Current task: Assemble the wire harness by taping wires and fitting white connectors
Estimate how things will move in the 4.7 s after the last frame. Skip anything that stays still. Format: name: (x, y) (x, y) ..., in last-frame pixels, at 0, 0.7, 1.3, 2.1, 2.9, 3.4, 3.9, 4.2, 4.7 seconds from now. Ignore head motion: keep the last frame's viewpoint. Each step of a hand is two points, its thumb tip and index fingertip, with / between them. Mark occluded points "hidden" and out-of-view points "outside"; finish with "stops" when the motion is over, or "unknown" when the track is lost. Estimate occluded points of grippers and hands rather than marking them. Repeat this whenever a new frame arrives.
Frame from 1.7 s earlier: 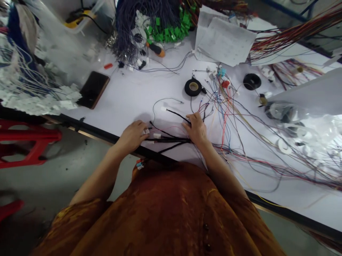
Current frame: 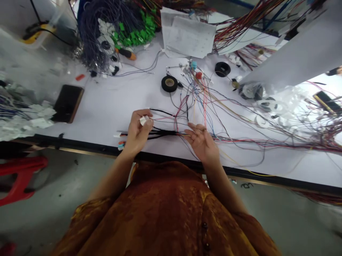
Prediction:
round white connector: hidden (161, 102) (162, 107) (155, 107) (150, 103) stops
multicolored wire harness with black taped branches: (182, 134) (183, 132) (181, 131) (178, 134) (175, 130) (173, 130) (176, 132) (172, 127) (175, 131)
right hand: (204, 128)/(197, 128) (230, 106)/(223, 103) (173, 134)/(162, 130) (166, 110)/(165, 110) (160, 105)/(162, 109) (164, 103)/(164, 106) (161, 109)/(164, 113) (161, 107)/(159, 108) (161, 115)/(161, 116)

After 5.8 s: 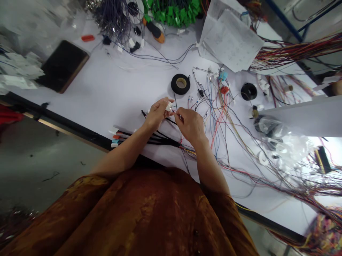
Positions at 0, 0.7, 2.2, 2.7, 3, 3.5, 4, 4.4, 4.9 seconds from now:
round white connector: (169, 106) (168, 105) (171, 108) (173, 112) (174, 113) (173, 114) (160, 105) (161, 105) (162, 103)
left hand: (169, 96)/(174, 102) (166, 92)/(172, 100) (170, 98)/(174, 107) (173, 102)/(175, 108) (175, 104)/(176, 110) (173, 104)/(175, 111) (154, 96)/(167, 101) (158, 93)/(167, 101) (157, 94)/(169, 101)
right hand: (176, 114)/(177, 119) (178, 108)/(178, 113) (174, 110)/(173, 118) (177, 113)/(174, 116) (177, 113)/(175, 118) (176, 116)/(173, 122) (194, 138)/(191, 138) (189, 150)/(187, 151) (188, 149)/(187, 150)

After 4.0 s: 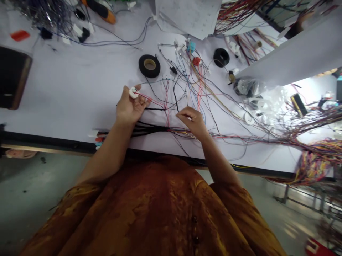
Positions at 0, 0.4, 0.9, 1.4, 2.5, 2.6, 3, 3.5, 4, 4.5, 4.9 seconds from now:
round white connector: (134, 92) (135, 92) (136, 91) (136, 91) (139, 92) (139, 92) (139, 92) (141, 93) stops
left hand: (124, 85)/(139, 86) (126, 80)/(139, 86) (126, 82)/(142, 86) (127, 83)/(141, 86) (133, 81)/(141, 86) (133, 81)/(141, 86) (131, 80)/(140, 87) (132, 82)/(141, 87) (134, 83)/(143, 88) (135, 80)/(142, 88) (136, 83)/(144, 88)
right hand: (178, 115)/(176, 117) (178, 130)/(176, 131) (177, 130)/(176, 131) (177, 131)/(175, 129) (178, 127)/(174, 120) (181, 126)/(176, 122) (180, 124)/(177, 125) (184, 113)/(181, 113) (182, 120)/(182, 116) (195, 115)/(193, 115) (165, 85)/(165, 89)

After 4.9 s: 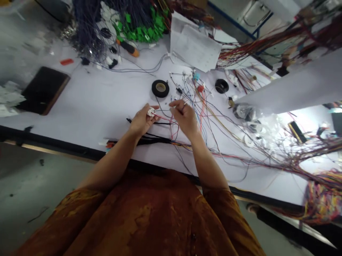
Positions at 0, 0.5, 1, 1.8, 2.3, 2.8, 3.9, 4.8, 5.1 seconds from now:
round white connector: (151, 112) (151, 111) (152, 111) (157, 114) (159, 115) (158, 114) (160, 116) (154, 113) (154, 114)
left hand: (149, 102)/(155, 107) (148, 100)/(156, 107) (150, 102)/(157, 108) (154, 106)/(161, 112) (157, 107)/(162, 113) (156, 106)/(162, 114) (159, 107)/(163, 115) (151, 101)/(159, 111) (151, 102)/(160, 111)
right hand: (173, 107)/(173, 110) (162, 112)/(164, 115) (163, 113)/(163, 117) (162, 117)/(162, 122) (163, 118)/(163, 121) (162, 119)/(161, 123) (164, 119)/(163, 123) (165, 116)/(159, 115) (164, 116)/(159, 115)

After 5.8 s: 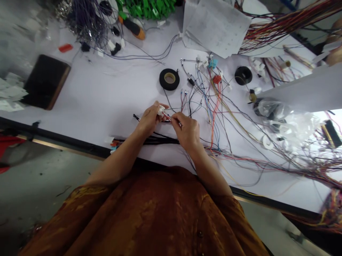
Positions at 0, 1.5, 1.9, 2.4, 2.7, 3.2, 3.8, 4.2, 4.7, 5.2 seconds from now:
round white connector: (161, 110) (152, 107) (153, 108) (154, 108) (154, 109) (154, 109) (154, 109) (155, 109) stops
left hand: (157, 96)/(167, 108) (150, 96)/(160, 102) (149, 100)/(161, 104) (150, 99)/(161, 105) (150, 101)/(162, 105) (151, 99)/(161, 105) (151, 99)/(161, 106) (151, 100)/(161, 106) (151, 97)/(161, 104) (151, 96)/(162, 102)
right hand: (172, 118)/(171, 122) (195, 123)/(192, 125) (198, 116)/(198, 110) (192, 118)/(193, 116) (194, 119)/(190, 113) (187, 117)/(184, 119) (191, 116)/(186, 119) (184, 120)/(179, 117) (178, 115)/(177, 118) (168, 111)/(168, 114)

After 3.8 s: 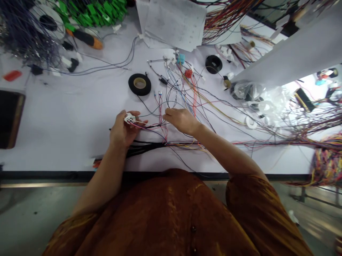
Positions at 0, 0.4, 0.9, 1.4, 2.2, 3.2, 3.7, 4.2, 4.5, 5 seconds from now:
round white connector: (129, 119) (130, 118) (131, 117) (131, 116) (133, 117) (130, 117) (120, 112) (125, 114) (125, 115) (125, 118)
left hand: (123, 109)/(136, 114) (124, 110)/(136, 114) (123, 107)/(135, 113) (122, 107)/(135, 110) (126, 109)/(140, 112) (123, 107)/(133, 113) (109, 105)/(124, 108) (117, 104)/(129, 108) (121, 104)/(129, 112) (124, 113)/(118, 108)
right hand: (170, 117)/(167, 120) (163, 122)/(158, 121) (154, 119)/(155, 123) (142, 119)/(143, 122) (144, 119)/(145, 125) (162, 125)/(162, 126) (163, 138)/(162, 139) (152, 89)/(149, 100) (134, 43)/(125, 54) (194, 111)/(190, 115)

